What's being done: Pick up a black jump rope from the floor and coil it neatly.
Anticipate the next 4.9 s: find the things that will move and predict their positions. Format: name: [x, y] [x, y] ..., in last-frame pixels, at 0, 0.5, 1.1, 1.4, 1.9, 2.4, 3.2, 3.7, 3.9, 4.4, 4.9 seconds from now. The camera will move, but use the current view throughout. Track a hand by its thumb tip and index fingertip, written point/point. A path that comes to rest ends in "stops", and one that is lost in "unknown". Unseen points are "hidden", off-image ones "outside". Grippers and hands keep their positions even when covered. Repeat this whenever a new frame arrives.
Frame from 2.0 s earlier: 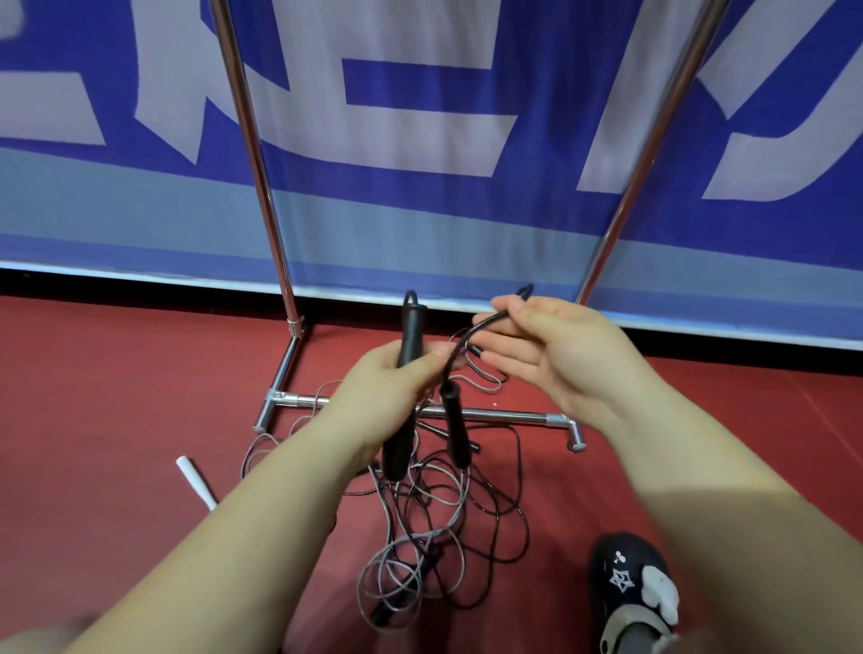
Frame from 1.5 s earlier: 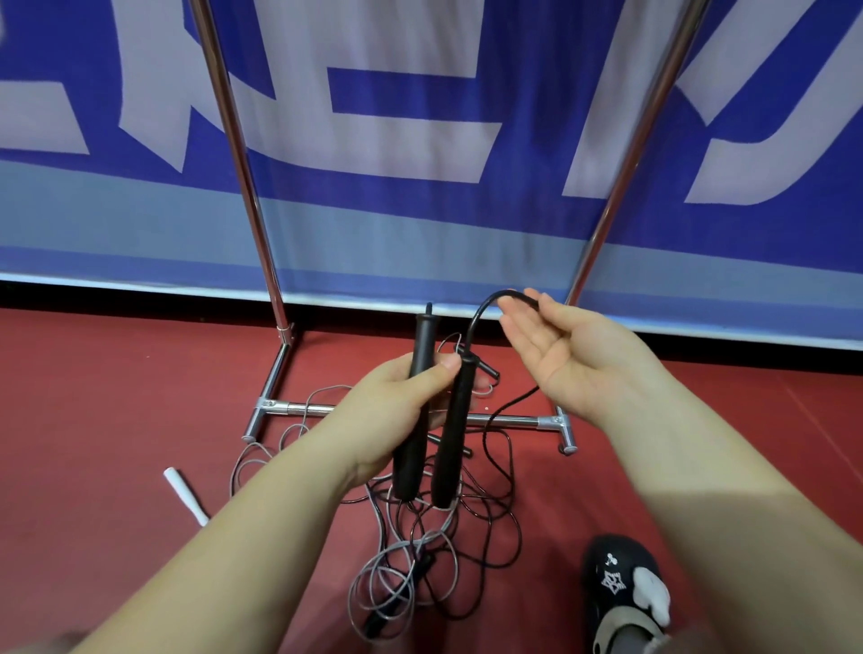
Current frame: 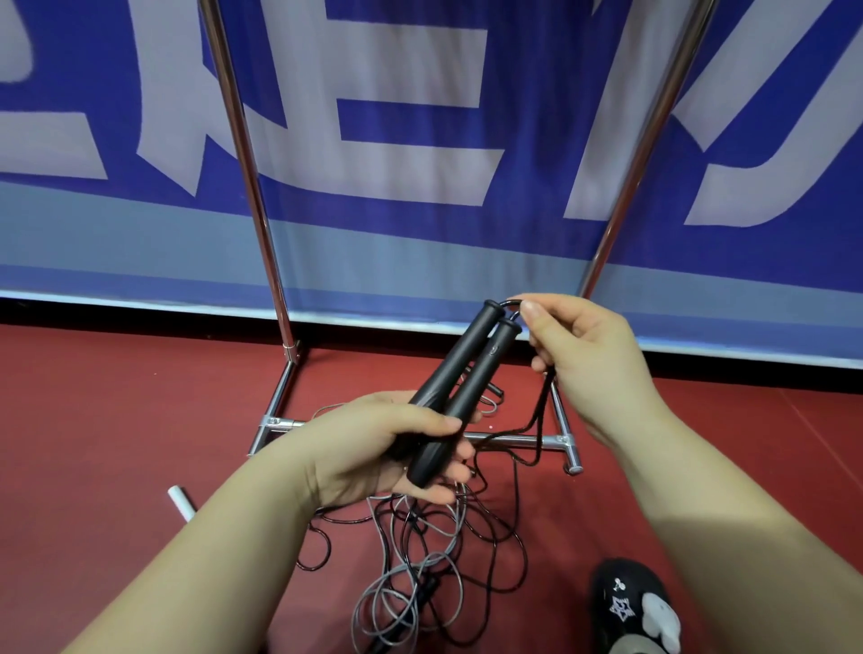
black jump rope with thick black handles: [461, 384] [452, 375] [371, 315] [371, 315] [366, 317] [372, 342] [464, 447] [480, 397] [475, 378] [502, 359] [490, 363]
left hand: [475, 441]/[487, 428] [466, 433]/[469, 413] [404, 326]/[410, 324] [394, 315]/[419, 322] [392, 322]/[413, 325] [391, 361]/[385, 362] [462, 498]/[448, 476] [459, 459]/[487, 443] [460, 430]/[488, 406] [468, 365]/[462, 348] [454, 328]/[433, 343]
right hand: [523, 303]/[506, 297] [522, 297]/[502, 290] [440, 358]/[429, 392] [416, 378]/[422, 430] [400, 398]/[412, 462] [435, 422]/[466, 419] [450, 407]/[469, 392] [589, 264]/[454, 351] [486, 332]/[455, 336] [527, 302]/[515, 322] [515, 309]/[501, 327]

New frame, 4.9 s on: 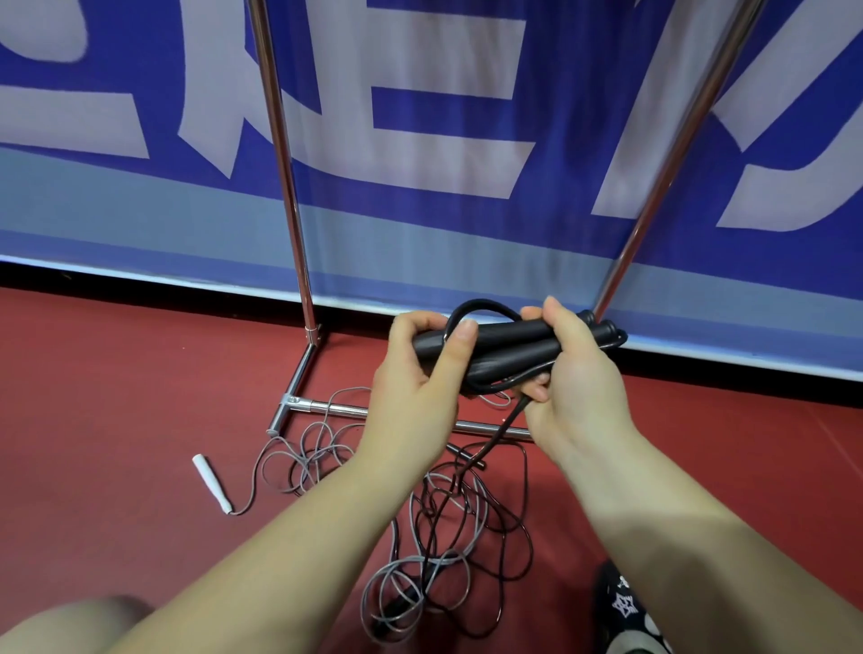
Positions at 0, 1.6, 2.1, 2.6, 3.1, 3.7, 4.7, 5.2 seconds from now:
black jump rope with thick black handles: [512, 351] [504, 426] [528, 404] [416, 318] [462, 410] [448, 316] [450, 420] [478, 393]
left hand: [480, 313]/[457, 328] [469, 339]/[452, 377] [455, 299]/[449, 355] [358, 260]/[359, 298] [456, 328]/[426, 354] [387, 285]/[415, 324] [437, 350]/[420, 364] [435, 319]/[425, 344]
right hand: [539, 300]/[525, 316] [462, 382]/[501, 415] unknown

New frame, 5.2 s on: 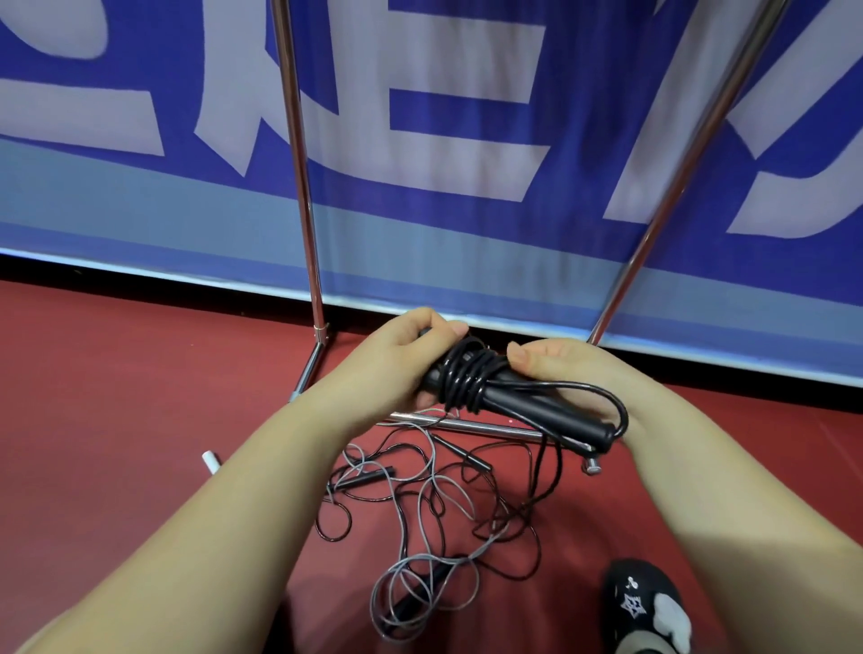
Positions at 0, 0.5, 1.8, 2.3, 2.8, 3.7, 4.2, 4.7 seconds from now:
black jump rope with thick black handles: [506, 392] [487, 340] [481, 391] [510, 407] [506, 328] [471, 318] [489, 309] [491, 340]
left hand: [464, 319]/[454, 344] [435, 289]/[429, 320] [468, 332]/[448, 348] [484, 335]/[469, 354] [455, 289]/[460, 322] [415, 288]/[422, 315] [459, 273]/[442, 295] [515, 344]/[529, 359]
right hand: [488, 354]/[491, 383] [478, 344]/[479, 334] [479, 393]/[494, 378] [533, 390]/[528, 432] [514, 319]/[515, 339] [491, 304]/[478, 363] [510, 294]/[497, 323] [512, 309]/[522, 346]

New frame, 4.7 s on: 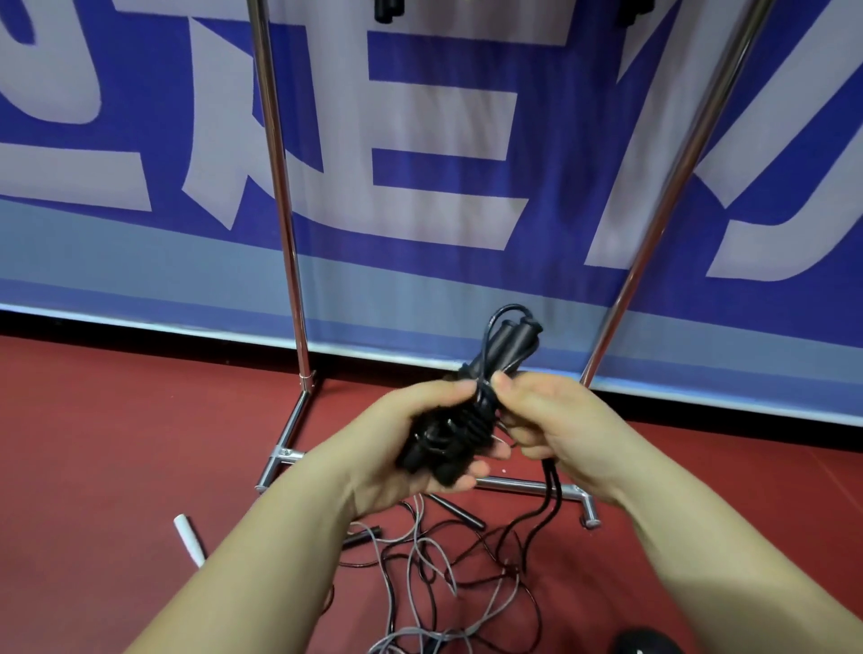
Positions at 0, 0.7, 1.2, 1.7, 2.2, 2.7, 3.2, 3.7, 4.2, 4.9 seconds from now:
black jump rope with thick black handles: [468, 407] [463, 382] [409, 369] [450, 418] [497, 493] [501, 492] [488, 418] [394, 367] [446, 413] [518, 470]
left hand: [492, 414]/[508, 427] [496, 420]/[479, 396] [414, 342]/[420, 359] [465, 426]/[447, 412] [495, 537]/[498, 481] [501, 543]/[516, 474] [491, 461]/[496, 394] [406, 368]/[396, 321] [453, 436]/[440, 401] [512, 510]/[535, 438]
right hand: [489, 373]/[501, 412] [480, 368]/[496, 420] [490, 404]/[491, 415] [489, 412]/[488, 402] [493, 453]/[510, 453] [509, 459]/[533, 480] [503, 416]/[499, 414] [486, 417]/[484, 440] [501, 410]/[505, 414] [534, 427]/[531, 438]

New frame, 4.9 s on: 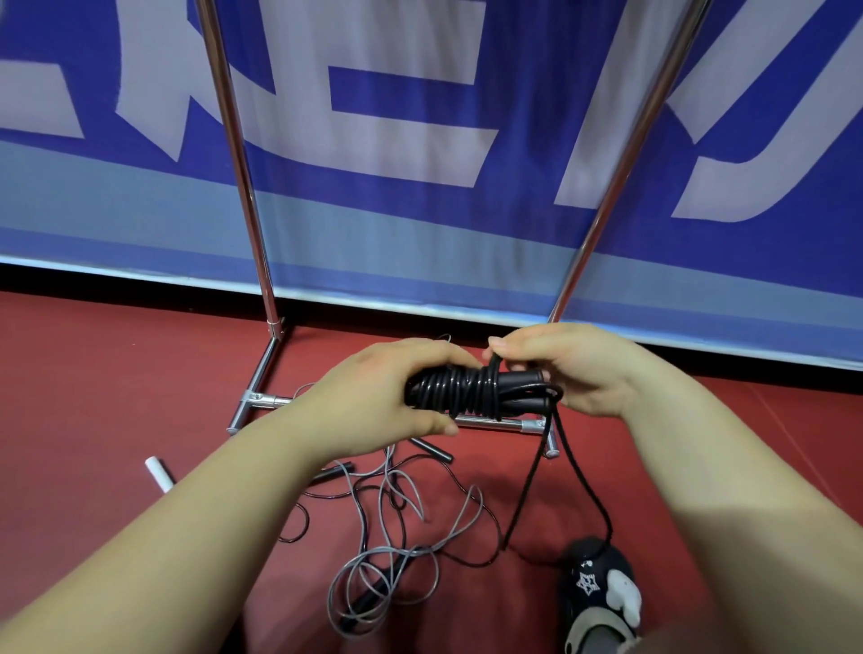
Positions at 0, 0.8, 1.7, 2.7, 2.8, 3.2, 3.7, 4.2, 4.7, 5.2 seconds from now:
black jump rope with thick black handles: [469, 391] [396, 300] [452, 389] [387, 296] [384, 296] [367, 310] [407, 363] [460, 410] [431, 348] [403, 317]
left hand: [462, 427]/[486, 361] [408, 328]/[394, 288] [442, 418]/[465, 358] [393, 316]/[385, 290] [389, 309]/[382, 292] [360, 297]/[362, 290] [411, 372]/[402, 356] [448, 434]/[471, 390] [421, 357]/[442, 326] [403, 327]/[403, 309]
right hand: [484, 350]/[483, 362] [457, 334]/[449, 345] [480, 312]/[492, 338] [469, 326]/[441, 330] [464, 333]/[437, 329] [419, 371]/[403, 358] [426, 343]/[431, 359] [453, 346]/[453, 363] [475, 324]/[473, 347] [450, 353]/[458, 374]

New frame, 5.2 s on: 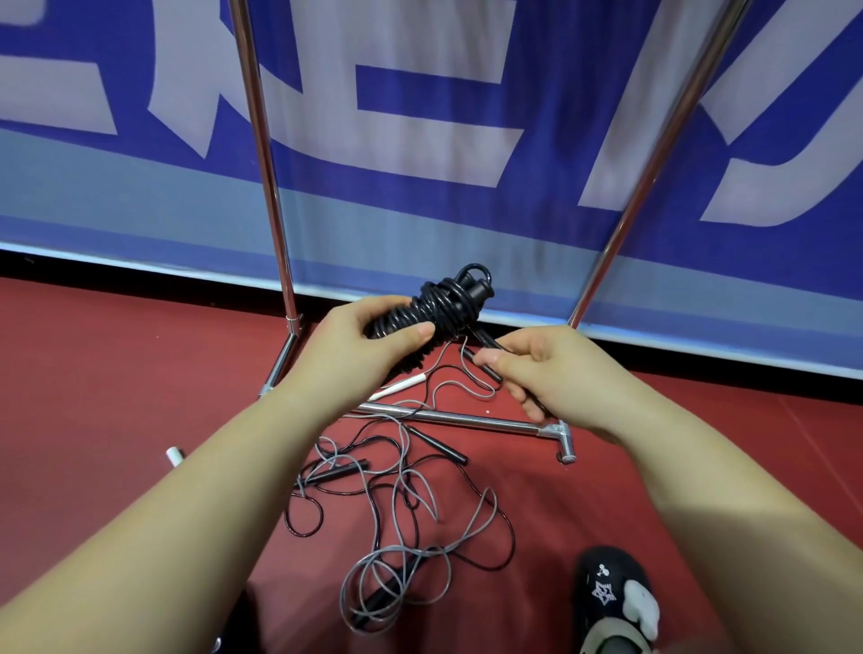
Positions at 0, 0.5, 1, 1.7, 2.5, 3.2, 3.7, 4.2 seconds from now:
black jump rope with thick black handles: [429, 316] [445, 349] [464, 363] [441, 400] [448, 386] [429, 378] [429, 384] [438, 380]
left hand: [429, 326]/[428, 308] [448, 361]/[437, 330] [471, 384]/[462, 358] [471, 328]/[499, 374] [459, 305]/[479, 344] [424, 281]/[480, 330] [428, 288]/[472, 329] [444, 289]/[471, 324]
right hand: [475, 354]/[483, 375] [479, 354]/[483, 350] [484, 342]/[492, 333] [463, 351]/[474, 338] [472, 322]/[481, 308] [469, 302]/[464, 298] [497, 277]/[457, 303] [485, 288]/[472, 281]

